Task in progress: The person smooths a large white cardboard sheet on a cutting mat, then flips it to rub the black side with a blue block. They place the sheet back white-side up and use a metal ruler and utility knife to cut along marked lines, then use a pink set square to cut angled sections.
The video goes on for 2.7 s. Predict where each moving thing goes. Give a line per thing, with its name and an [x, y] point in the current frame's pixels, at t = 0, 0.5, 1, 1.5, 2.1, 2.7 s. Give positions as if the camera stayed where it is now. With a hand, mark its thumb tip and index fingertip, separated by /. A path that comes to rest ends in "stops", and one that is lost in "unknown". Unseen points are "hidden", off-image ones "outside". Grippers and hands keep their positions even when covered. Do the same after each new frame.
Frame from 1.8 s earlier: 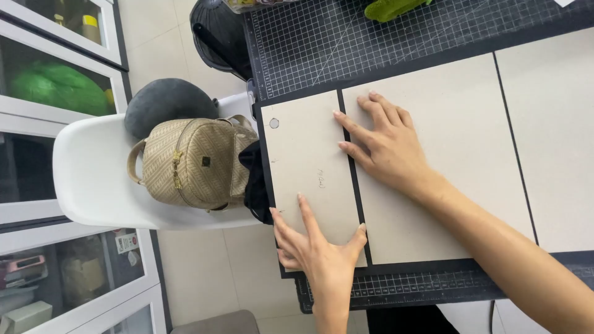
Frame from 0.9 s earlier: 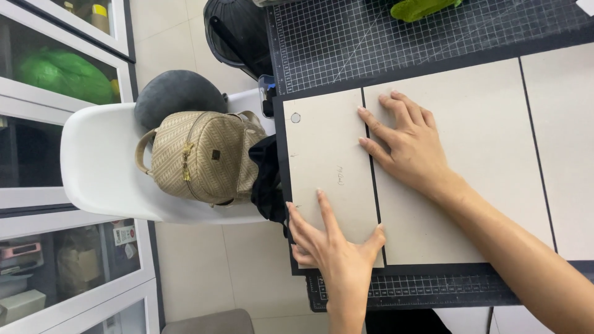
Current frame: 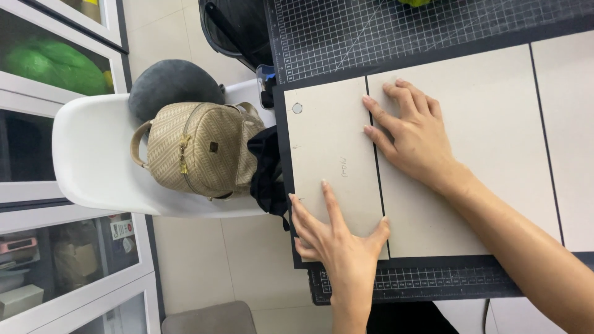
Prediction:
right hand: [367, 131]/[365, 101] [365, 129]/[365, 101] [365, 129]/[365, 101] [366, 129]/[366, 100] [361, 126]/[368, 88] [363, 122]/[365, 87]

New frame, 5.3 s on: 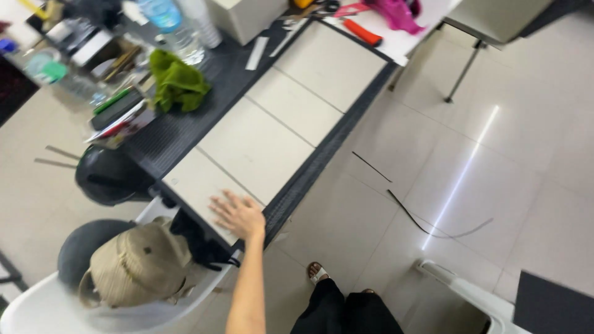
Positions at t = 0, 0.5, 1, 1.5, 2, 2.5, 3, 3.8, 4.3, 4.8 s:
white cardboard panel sheet with black backing: hidden hidden [380, 92] [387, 83] [381, 106] [373, 133] [370, 187] [363, 178] stops
left hand: [245, 200]/[225, 191] [245, 195]/[223, 189] [244, 191]/[220, 186] [344, 188]/[338, 197] [373, 137]/[392, 160] [301, 234]/[297, 228] [295, 303]/[301, 302] [292, 295]/[300, 296] [290, 294]/[298, 294] [290, 294]/[298, 303]

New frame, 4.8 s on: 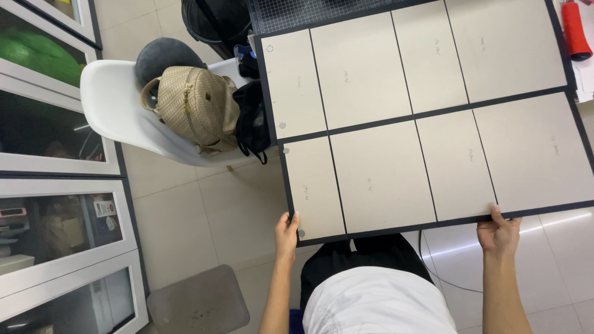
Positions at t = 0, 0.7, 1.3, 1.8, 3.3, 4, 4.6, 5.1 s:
white cardboard panel sheet with black backing: [434, 170] [435, 170] [430, 170] [438, 173] outside outside hidden hidden
left hand: [296, 213]/[297, 223] [296, 212]/[302, 218] [296, 212]/[298, 214] [305, 212]/[305, 207] outside [322, 251]/[319, 243] [295, 221]/[297, 219] [289, 102]/[291, 86]
right hand: [491, 208]/[514, 198] [493, 209]/[515, 197] [493, 205]/[511, 196] [512, 202]/[533, 194] outside outside unknown

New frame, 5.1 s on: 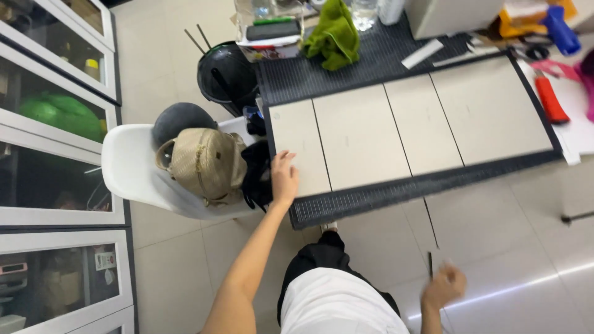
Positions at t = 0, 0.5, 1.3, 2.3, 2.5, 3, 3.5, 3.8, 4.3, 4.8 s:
white cardboard panel sheet with black backing: [404, 130] [404, 130] [404, 130] [399, 128] [395, 118] outside [318, 140] [314, 146] [309, 153] [308, 149]
blue squeegee block: hidden hidden hidden hidden hidden [499, 105] [499, 105] [499, 105] [385, 132] [381, 155]
left hand: [292, 167]/[294, 154] [314, 105]/[297, 92] [323, 133]/[288, 121] [291, 153]/[279, 144] [286, 119]/[265, 113] unknown
right hand: [447, 267]/[444, 265] [333, 140]/[336, 121] [344, 138]/[345, 124] [321, 190]/[308, 161] [324, 167]/[313, 137] outside [443, 139]/[451, 140] [500, 109]/[514, 115] [387, 135]/[381, 120] [383, 158]/[374, 150]

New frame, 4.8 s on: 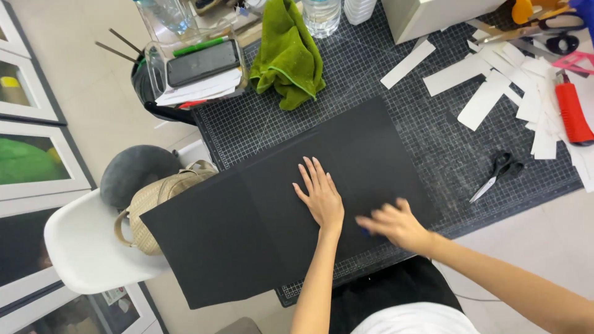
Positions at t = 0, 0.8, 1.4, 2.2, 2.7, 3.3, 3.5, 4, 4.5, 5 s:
white cardboard panel sheet with black backing: [283, 204] [284, 211] [287, 214] [292, 212] [286, 207] [296, 194] [296, 191] [290, 197] [294, 203] [301, 210]
blue squeegee block: [368, 229] [400, 173] [388, 218] [374, 173] [350, 162] [310, 136] [365, 92] [383, 92] [377, 100] [439, 209]
left hand: [327, 176]/[316, 159] [348, 184]/[344, 164] [361, 191]/[358, 168] [336, 191]/[325, 166] [332, 191]/[322, 167] [330, 187]/[316, 163] [330, 186]/[319, 163] [362, 187]/[340, 161] [373, 190]/[347, 160] [374, 190]/[348, 161]
right hand: [372, 231]/[360, 221] [395, 184]/[400, 165] [393, 226]/[397, 214] [380, 185]/[386, 177] [358, 172]/[360, 157] [318, 144]/[310, 129] [371, 100]/[369, 82] [387, 100]/[390, 79] [381, 108]/[379, 87] [444, 217]/[441, 197]

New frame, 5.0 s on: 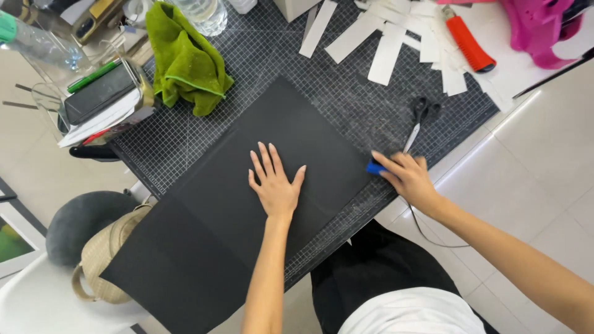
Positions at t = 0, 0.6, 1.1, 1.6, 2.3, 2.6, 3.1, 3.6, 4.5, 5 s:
white cardboard panel sheet with black backing: [237, 209] [233, 212] [234, 213] [229, 216] [234, 210] [238, 210] [238, 208] [240, 210] [228, 218] [226, 217]
blue squeegee block: [376, 167] [347, 173] [274, 85] [230, 133] [379, 178] [377, 179] [335, 220] [319, 235] [330, 214] [321, 226]
left hand: [306, 167]/[272, 146] [307, 171]/[274, 149] [305, 168]/[274, 146] [304, 167]/[273, 146] [304, 168]/[273, 149] [333, 212]/[331, 174] [328, 214]/[334, 181] [314, 193]/[308, 165] [278, 188]/[249, 165] [277, 189]/[249, 166]
right hand: [383, 173]/[374, 154] [350, 175]/[341, 166] [276, 86]/[263, 73] [232, 135]/[219, 123] [384, 191]/[370, 190] [381, 193]/[368, 189] [339, 239]/[326, 235] [332, 244]/[324, 239] [333, 224]/[328, 211] [319, 233]/[317, 219]

